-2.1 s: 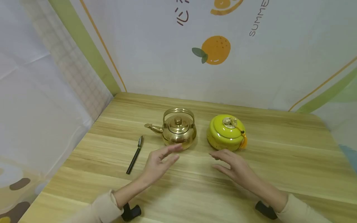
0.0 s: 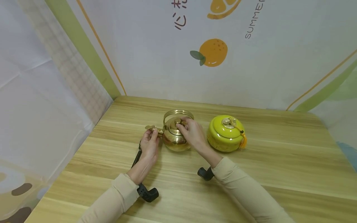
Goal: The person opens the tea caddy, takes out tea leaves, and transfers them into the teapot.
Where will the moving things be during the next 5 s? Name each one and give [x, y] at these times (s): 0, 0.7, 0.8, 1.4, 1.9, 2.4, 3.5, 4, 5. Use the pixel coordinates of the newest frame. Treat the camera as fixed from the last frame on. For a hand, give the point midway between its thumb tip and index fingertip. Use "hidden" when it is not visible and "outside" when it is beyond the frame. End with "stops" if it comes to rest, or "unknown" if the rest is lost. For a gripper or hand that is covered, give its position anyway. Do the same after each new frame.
gold teapot lid: [177, 126] [177, 127] [177, 128] [187, 148] [190, 162] [191, 164] [192, 164] stops
left hand: [153, 129] [153, 128] [153, 128] [153, 128] [153, 128] [153, 128] [153, 128] [150, 131] [192, 138]
right hand: [175, 122] [175, 123] [176, 125] [186, 148] [189, 162] [190, 164] [190, 164] [193, 162] [235, 122]

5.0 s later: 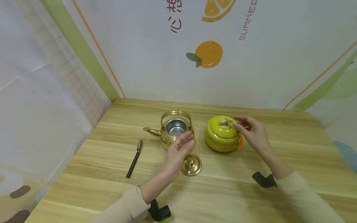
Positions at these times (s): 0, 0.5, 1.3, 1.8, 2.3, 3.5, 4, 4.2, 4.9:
left hand: [189, 138] [203, 133] [209, 130] [210, 129] unknown

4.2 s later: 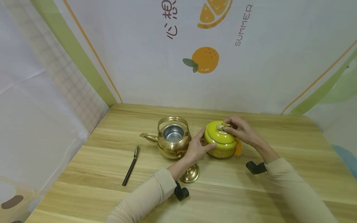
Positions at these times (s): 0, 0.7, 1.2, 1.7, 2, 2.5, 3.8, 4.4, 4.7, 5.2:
yellow tea caddy lid with tassel: [221, 131] [221, 131] [224, 122] [235, 129] [249, 135] [257, 142] [254, 146] stops
right hand: [223, 128] [222, 128] [228, 119] [238, 125] [251, 130] [258, 137] [255, 141] [256, 142] [256, 142] [257, 137]

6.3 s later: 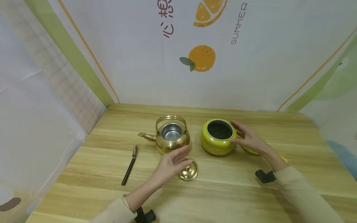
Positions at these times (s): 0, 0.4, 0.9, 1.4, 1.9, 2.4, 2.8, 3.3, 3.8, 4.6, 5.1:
dark-handled tea scoop: [131, 165] [131, 165] [131, 165] [124, 168] [124, 168] [120, 161] [115, 151] [122, 136] [180, 133] [212, 128] [213, 126]
left hand: [187, 155] [152, 160] [126, 166] [125, 172] [125, 173] [121, 166] [119, 155] [126, 140] [172, 135] [202, 127] [205, 123]

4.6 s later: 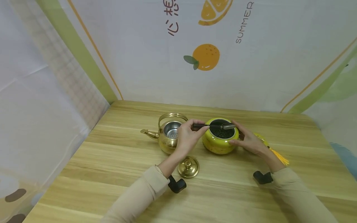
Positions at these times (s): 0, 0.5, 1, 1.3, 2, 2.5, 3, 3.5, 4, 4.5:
dark-handled tea scoop: [214, 126] [215, 124] [214, 125] [213, 125] [215, 127] [218, 129] [220, 129] [219, 129] stops
left hand: [204, 126] [207, 122] [209, 121] [209, 120] [210, 123] [215, 126] [217, 127] [214, 127] [210, 127] [210, 128]

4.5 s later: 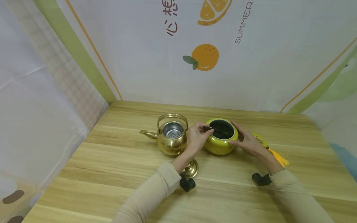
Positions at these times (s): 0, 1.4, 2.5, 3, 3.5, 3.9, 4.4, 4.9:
dark-handled tea scoop: [216, 131] [211, 132] [175, 136] [160, 134] [158, 134] [159, 134] [162, 132] [159, 131]
scoopful of tea leaves: [227, 132] [227, 130] [193, 132] [177, 130] [172, 131] [173, 134] stops
left hand: [209, 129] [202, 132] [161, 139] [146, 136] [146, 134] [148, 132] [152, 130] [147, 129]
right hand: [227, 132] [227, 132] [213, 127] [189, 131] [180, 132] stops

